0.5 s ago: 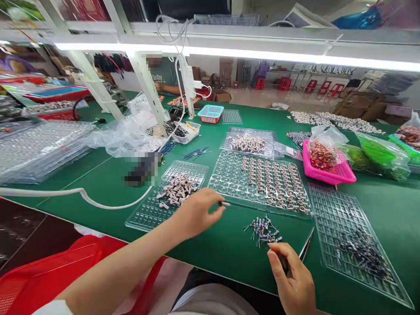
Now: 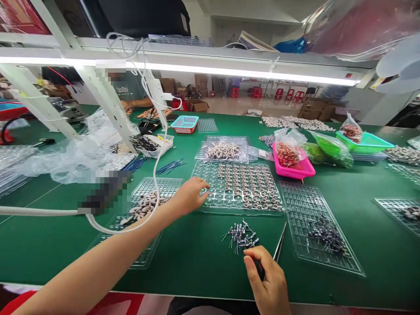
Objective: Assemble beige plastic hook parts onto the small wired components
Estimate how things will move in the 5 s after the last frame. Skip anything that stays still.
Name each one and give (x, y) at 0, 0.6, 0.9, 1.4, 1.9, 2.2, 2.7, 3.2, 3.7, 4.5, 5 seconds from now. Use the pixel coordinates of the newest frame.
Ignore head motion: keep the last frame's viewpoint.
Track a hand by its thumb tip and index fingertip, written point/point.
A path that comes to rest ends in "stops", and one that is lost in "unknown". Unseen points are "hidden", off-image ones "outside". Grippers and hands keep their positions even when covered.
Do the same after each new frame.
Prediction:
beige plastic hook part: hidden hidden (236, 207) (236, 234) (230, 241) (231, 239) (232, 236) (233, 236) (232, 240) (239, 239) (239, 239)
small dark wired component: hidden hidden hidden hidden (244, 253) (244, 251) (244, 249) (247, 250) (250, 254) (252, 246) (251, 246)
left hand: (209, 193)/(210, 190) (230, 188)/(228, 186) (238, 205)/(235, 207) (237, 239)/(237, 237) (245, 247)/(234, 257) (244, 246)/(235, 254) (244, 240)/(238, 249) (246, 245)/(238, 249) (244, 249)/(237, 252) (244, 241)/(247, 244) (244, 242)/(246, 243)
right hand: (248, 260)/(244, 257) (254, 262)/(250, 262) (269, 246)/(263, 242) (265, 250)/(261, 251) (250, 262)/(244, 253) (249, 259)/(246, 251) (250, 258)/(248, 256) (254, 260)/(252, 258) (254, 261)/(252, 259) (259, 257)/(257, 253) (256, 257)/(254, 254)

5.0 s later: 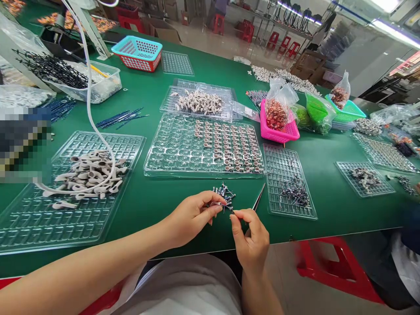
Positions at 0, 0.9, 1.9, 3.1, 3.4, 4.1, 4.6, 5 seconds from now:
beige plastic hook part: (219, 204) (221, 211) (225, 219) hidden hidden hidden hidden hidden
beige plastic hook part: hidden hidden hidden hidden hidden hidden (215, 198) (211, 206)
left hand: (223, 207)/(226, 207) (222, 215)/(224, 211) (224, 225)/(229, 220) (109, 171)/(109, 161) (200, 161)/(201, 158) (221, 171)/(215, 174) (217, 197)/(217, 199) (213, 206)/(215, 214)
right hand: (235, 219)/(233, 217) (231, 218)/(228, 215) (229, 224)/(229, 221) (231, 224)/(228, 217) (233, 223)/(228, 218) (246, 214)/(242, 212) (237, 215)/(234, 218) (232, 225)/(228, 225)

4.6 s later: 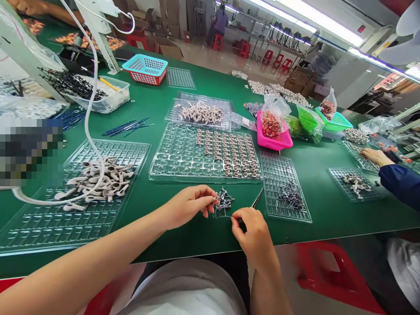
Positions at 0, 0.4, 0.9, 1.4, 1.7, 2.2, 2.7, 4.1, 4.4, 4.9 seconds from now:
beige plastic hook part: (216, 200) (212, 208) (210, 208) (209, 207) (209, 206) (208, 208) (211, 212) (217, 208) stops
left hand: (218, 199)/(218, 201) (214, 208)/(216, 216) (226, 216)/(218, 223) (226, 214)/(216, 220) (226, 214)/(216, 218) (227, 216)/(220, 221) (218, 214)/(221, 218) (220, 211)/(226, 205) stops
right hand: (236, 218)/(233, 221) (231, 226)/(228, 224) (231, 226)/(229, 226) (228, 224)/(227, 221) (230, 224)/(228, 224) (235, 223)/(234, 224) (236, 223)/(234, 225) (235, 220)/(233, 219) (232, 220)/(231, 220) (232, 219)/(231, 219)

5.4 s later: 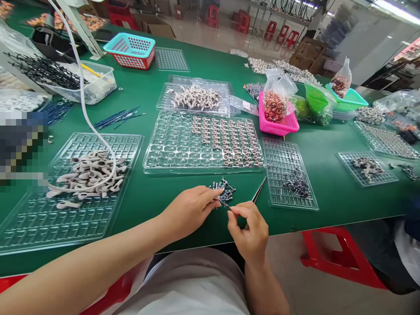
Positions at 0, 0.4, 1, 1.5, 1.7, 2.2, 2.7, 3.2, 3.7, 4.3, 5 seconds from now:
beige plastic hook part: (219, 199) (218, 198) (219, 201) (221, 205) (221, 206) (222, 209) (224, 211) (225, 212) (225, 208) (226, 208) (223, 216)
left hand: (219, 201)/(224, 192) (220, 201)/(224, 192) (219, 203)/(224, 197) (221, 205)/(228, 201) (217, 206)/(227, 200) (216, 208)/(227, 201) (221, 210)/(231, 203) (223, 213)/(236, 201) (226, 215)/(234, 197) (219, 208)/(225, 206) (225, 225)/(228, 215)

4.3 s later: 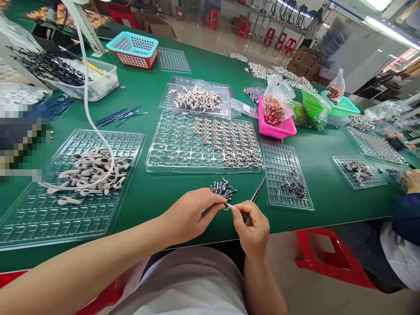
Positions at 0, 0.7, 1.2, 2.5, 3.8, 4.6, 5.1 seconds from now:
metal tweezers: (258, 191) (258, 191) (258, 191) (258, 191) (253, 181) (254, 188) (254, 188)
left hand: (221, 206)/(226, 205) (226, 222)/(230, 213) (102, 179)/(102, 166) (231, 152)/(230, 155) (210, 188)/(216, 193) (225, 204)/(213, 211) (225, 202)/(215, 207)
right hand: (235, 210)/(233, 213) (230, 217)/(227, 214) (227, 220)/(226, 209) (237, 215)/(233, 210) (240, 198)/(237, 202) (229, 211)/(228, 204) (229, 212)/(226, 211)

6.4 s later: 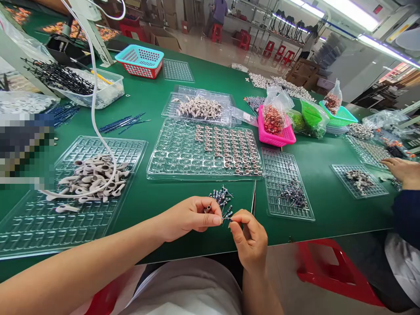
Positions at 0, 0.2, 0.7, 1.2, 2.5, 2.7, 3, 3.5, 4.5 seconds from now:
beige plastic hook part: (207, 209) (208, 211) (212, 205) (217, 204) (218, 205) (218, 205) (217, 206) (217, 208) (223, 215)
small dark wired component: (227, 219) (227, 222) (232, 214) (231, 211) (227, 211) (226, 211) (228, 210) (226, 212) hidden
left hand: (225, 221)/(216, 221) (225, 224)/(216, 224) (214, 205)/(216, 207) (222, 208)/(225, 205) (224, 211)/(223, 208) (224, 211)/(222, 208) (222, 211)/(224, 206) (219, 211)/(220, 207) (218, 216)/(224, 212)
right hand: (234, 224)/(231, 225) (233, 224)/(230, 225) (236, 221)/(235, 220) (237, 219)/(236, 217) (233, 220)/(231, 218) (232, 220)/(230, 218) (232, 220)/(231, 218) (230, 219)/(227, 221) (229, 222)/(227, 217)

